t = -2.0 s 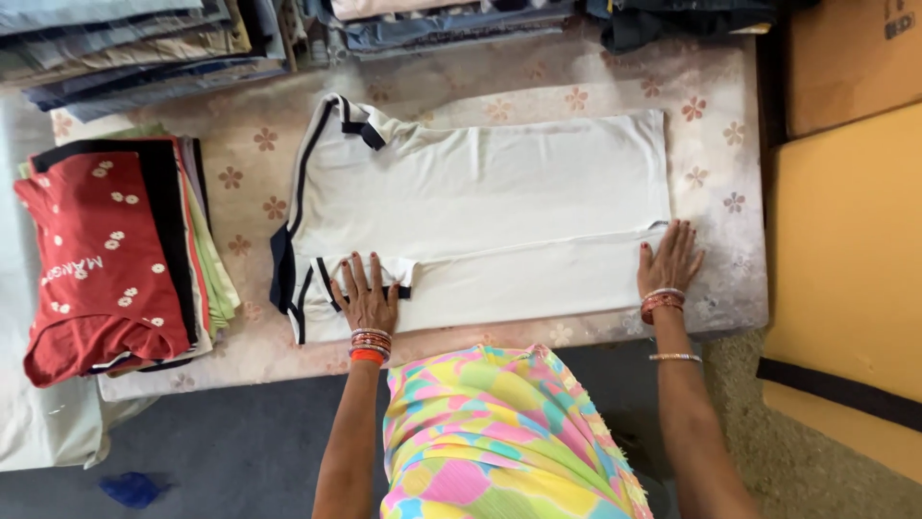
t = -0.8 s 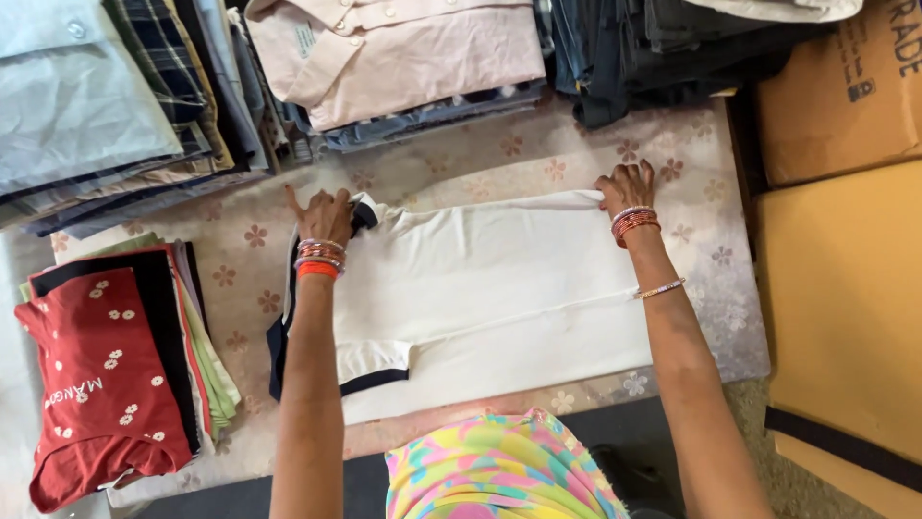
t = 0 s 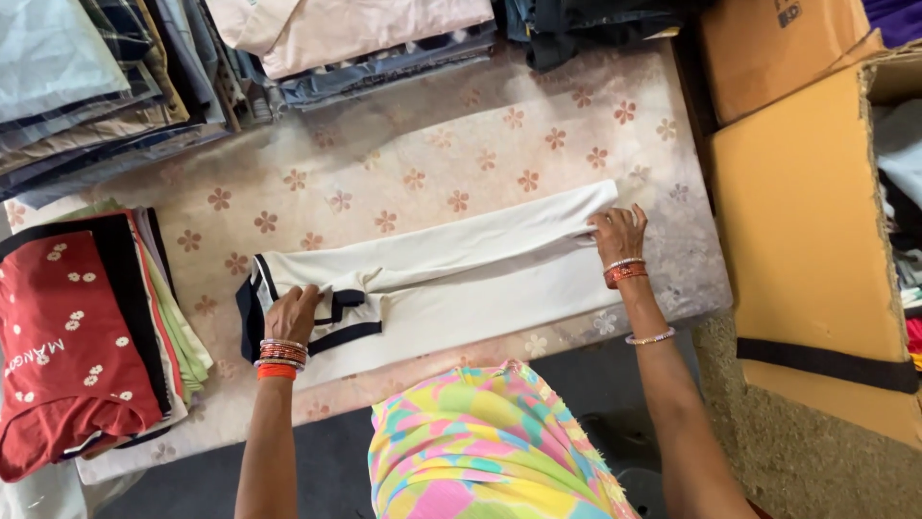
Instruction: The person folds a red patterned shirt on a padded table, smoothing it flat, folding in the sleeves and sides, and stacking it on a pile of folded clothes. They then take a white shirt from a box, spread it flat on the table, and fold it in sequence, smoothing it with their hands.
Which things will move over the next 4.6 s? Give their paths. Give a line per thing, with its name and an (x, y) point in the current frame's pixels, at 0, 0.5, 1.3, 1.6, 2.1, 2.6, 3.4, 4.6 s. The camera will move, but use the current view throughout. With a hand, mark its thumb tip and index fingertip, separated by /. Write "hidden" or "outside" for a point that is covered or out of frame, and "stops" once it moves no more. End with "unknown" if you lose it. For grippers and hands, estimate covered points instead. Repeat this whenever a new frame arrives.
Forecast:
white polo shirt with navy trim: (439, 281) (433, 277) (458, 277) (472, 274) (444, 285) (434, 281) (448, 282) (449, 287)
left hand: (311, 297)/(312, 296) (280, 354)/(259, 344) (290, 332)/(275, 318) (277, 335)/(278, 332) (293, 362)/(272, 358) (293, 371)/(272, 379) (291, 381)/(273, 386) (293, 402)/(275, 395)
right hand: (596, 226)/(591, 221) (606, 254)/(626, 231) (599, 238)/(605, 220) (609, 243)/(617, 231) (611, 257)/(629, 242) (609, 272)/(624, 257) (636, 290)/(648, 288) (637, 296)/(644, 296)

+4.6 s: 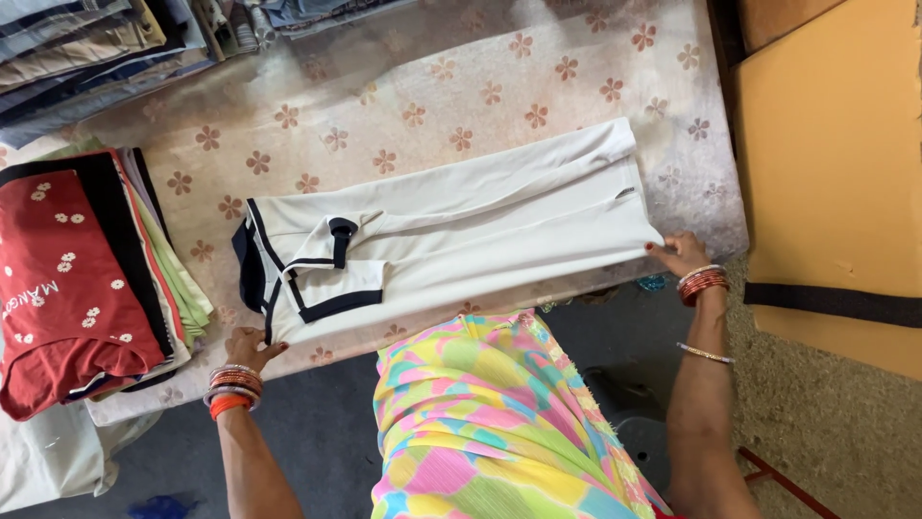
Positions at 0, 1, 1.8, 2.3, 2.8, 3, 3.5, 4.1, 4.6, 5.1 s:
white polo shirt with navy trim: (447, 234) (441, 236) (438, 238) (436, 237) (473, 229) (473, 229) (435, 238) (442, 236) (451, 240) (444, 233)
left hand: (289, 345)/(272, 338) (455, 316)/(460, 304) (467, 296)/(477, 264) (468, 298)/(478, 263) (472, 295)/(482, 258) (448, 286)/(454, 259) (318, 257)/(298, 232) (287, 253)/(291, 241) (295, 288)/(304, 275) (250, 197)/(242, 193)
right hand: (642, 247)/(650, 247) (568, 216)/(572, 209) (605, 224)/(640, 199) (617, 204)/(622, 199) (576, 229)/(602, 196) (623, 199)/(658, 174) (572, 178)/(557, 162) (597, 192)/(592, 182) (618, 193)/(604, 196) (609, 197)/(586, 186)

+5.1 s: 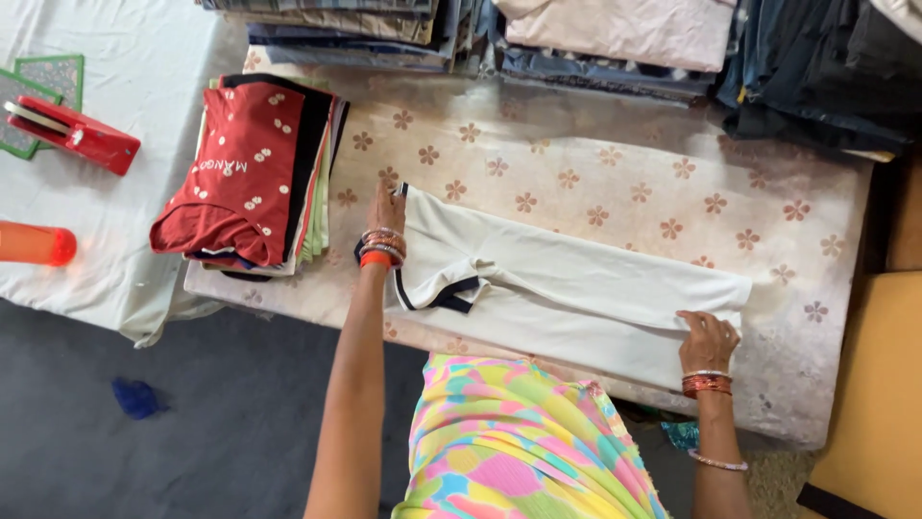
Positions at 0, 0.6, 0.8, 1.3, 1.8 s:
white polo shirt with navy trim: (555, 294) (557, 289) (548, 289) (578, 300) (578, 300)
left hand: (401, 196)/(396, 190) (401, 198)/(397, 188) (386, 205)/(383, 195) (439, 241)/(409, 206) (438, 230)/(407, 202)
right hand: (698, 331)/(680, 312) (685, 335)/(671, 316) (678, 332)/(664, 310) (620, 297)/(645, 269) (727, 296)/(764, 281)

